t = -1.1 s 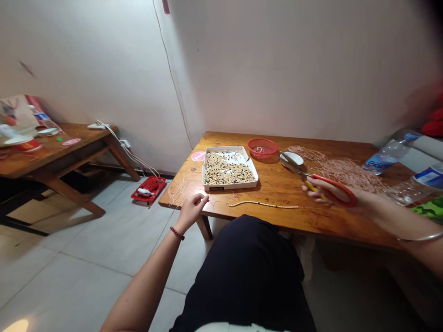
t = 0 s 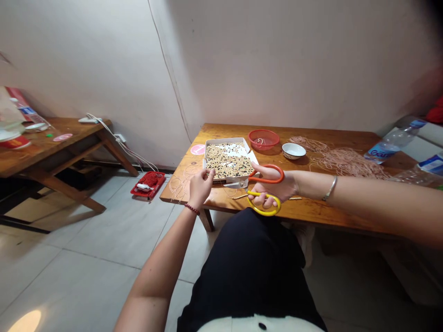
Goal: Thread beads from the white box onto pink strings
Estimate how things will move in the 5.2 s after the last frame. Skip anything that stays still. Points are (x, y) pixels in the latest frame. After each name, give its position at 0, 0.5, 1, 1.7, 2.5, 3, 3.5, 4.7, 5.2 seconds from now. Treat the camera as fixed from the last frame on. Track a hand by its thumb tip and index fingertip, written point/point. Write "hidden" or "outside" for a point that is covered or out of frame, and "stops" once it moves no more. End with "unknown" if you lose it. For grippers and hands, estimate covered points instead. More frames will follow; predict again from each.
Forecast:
beaded pink string: (242, 196) (236, 198) (292, 199) (295, 200) (296, 201) (296, 200) (296, 200) (242, 194) (242, 194)
scissors with red and yellow handles: (255, 187) (239, 195) (241, 202) (228, 195) (227, 195) (227, 195) (228, 196) (266, 189) (385, 242)
left hand: (215, 170)/(214, 178) (214, 172)/(213, 182) (215, 174)/(214, 183) (215, 180)/(214, 188) (209, 181)/(208, 187) (207, 181)/(207, 188) (205, 179)/(205, 185) (218, 188)/(220, 188) (296, 184)/(297, 183)
right hand: (250, 167)/(253, 198) (241, 177)/(235, 200) (242, 181)/(233, 210) (229, 178)/(223, 195) (225, 180)/(224, 196) (225, 182)/(225, 197) (227, 182)/(229, 197) (278, 178)/(265, 191) (405, 235)/(378, 255)

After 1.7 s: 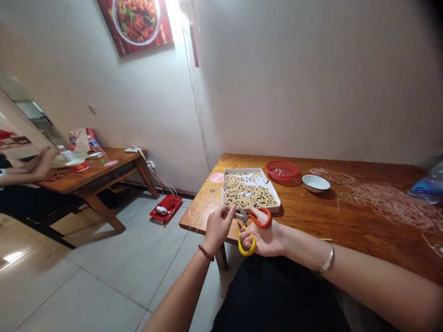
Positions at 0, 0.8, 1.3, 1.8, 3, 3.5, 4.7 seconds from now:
beaded pink string: (325, 240) (327, 240) (327, 240) (326, 240) (264, 226) (264, 226) (331, 229)
scissors with red and yellow handles: (248, 225) (248, 226) (248, 225) (249, 226) (291, 222) outside (416, 283)
left hand: (236, 208)/(234, 217) (230, 209)/(229, 215) (228, 209)/(227, 215) (226, 206)/(226, 213) (237, 216)/(239, 217) (325, 220)/(326, 219) (354, 236)/(352, 237)
right hand: (250, 208)/(244, 225) (246, 209)/(245, 226) (245, 211)/(246, 227) (248, 211)/(250, 227) (302, 211)/(289, 225) outside (415, 264)/(407, 292)

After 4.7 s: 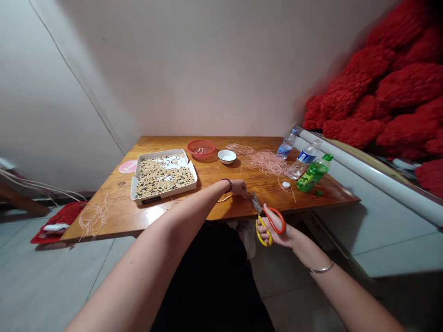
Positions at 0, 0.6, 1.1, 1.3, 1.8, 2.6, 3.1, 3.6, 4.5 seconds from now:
beaded pink string: (226, 198) (223, 200) (222, 201) (222, 201) (222, 201) (222, 200) (222, 200) (223, 201) (204, 206)
scissors with red and yellow handles: (263, 217) (262, 215) (259, 212) (258, 212) (259, 213) (261, 212) (262, 191) stops
right hand: (265, 205)/(261, 223) (258, 207)/(260, 222) (259, 204)/(254, 221) (258, 203)/(253, 220) (260, 203)/(256, 221) (260, 202)/(259, 219) (257, 193)/(266, 198) (246, 201)/(246, 201) (246, 199)/(245, 200)

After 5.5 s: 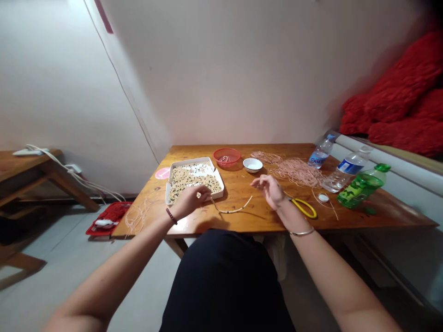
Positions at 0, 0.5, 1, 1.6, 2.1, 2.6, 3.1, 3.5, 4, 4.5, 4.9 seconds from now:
beaded pink string: (233, 211) (234, 196) stops
left hand: (209, 195)/(209, 196) (228, 176)/(227, 175) (225, 179)/(225, 179) (227, 178)/(227, 178) (229, 182)/(231, 180) (228, 178)/(228, 176) (231, 182)/(230, 183) stops
right hand: (262, 178)/(263, 185) (232, 170)/(229, 174) (226, 180)/(226, 181) (230, 175)/(229, 178) (230, 175)/(229, 177) (230, 175)/(229, 177) (229, 176)/(228, 178) stops

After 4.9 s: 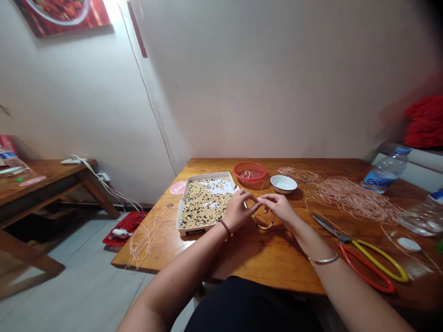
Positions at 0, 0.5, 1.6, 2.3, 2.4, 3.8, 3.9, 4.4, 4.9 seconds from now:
beaded pink string: (264, 227) (262, 224) (261, 219) (265, 217) (265, 215) (260, 211) (259, 212) (260, 213) (260, 221)
left hand: (261, 203)/(257, 203) (260, 202)/(257, 203) (255, 193)/(254, 192) (248, 190)/(248, 189) (248, 190)/(248, 189) (250, 190)/(246, 186) (249, 189)/(246, 187) (248, 190)/(246, 189) (249, 190)/(247, 191)
right hand: (258, 199)/(257, 201) (258, 198)/(257, 201) (261, 192)/(261, 194) (267, 188)/(269, 193) (268, 187)/(269, 193) (268, 187)/(267, 188) (268, 187)/(267, 190) (263, 190)/(264, 194) (262, 191)/(263, 196)

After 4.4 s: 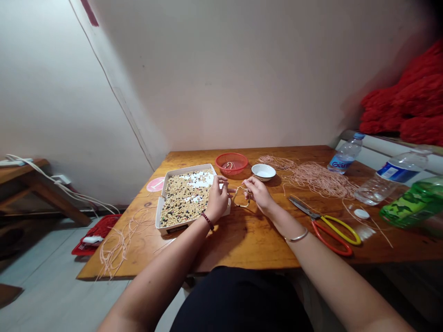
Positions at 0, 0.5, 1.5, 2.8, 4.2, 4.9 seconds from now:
left hand: (229, 182)/(227, 182) (230, 182)/(228, 184) (230, 182)/(228, 183) (238, 187)/(234, 184) (233, 180)/(236, 181) (237, 182)/(236, 186)
right hand: (244, 180)/(245, 185) (243, 182)/(244, 186) (240, 184)/(240, 188) (236, 195)/(236, 197) (241, 185)/(241, 187) (239, 188)/(239, 188)

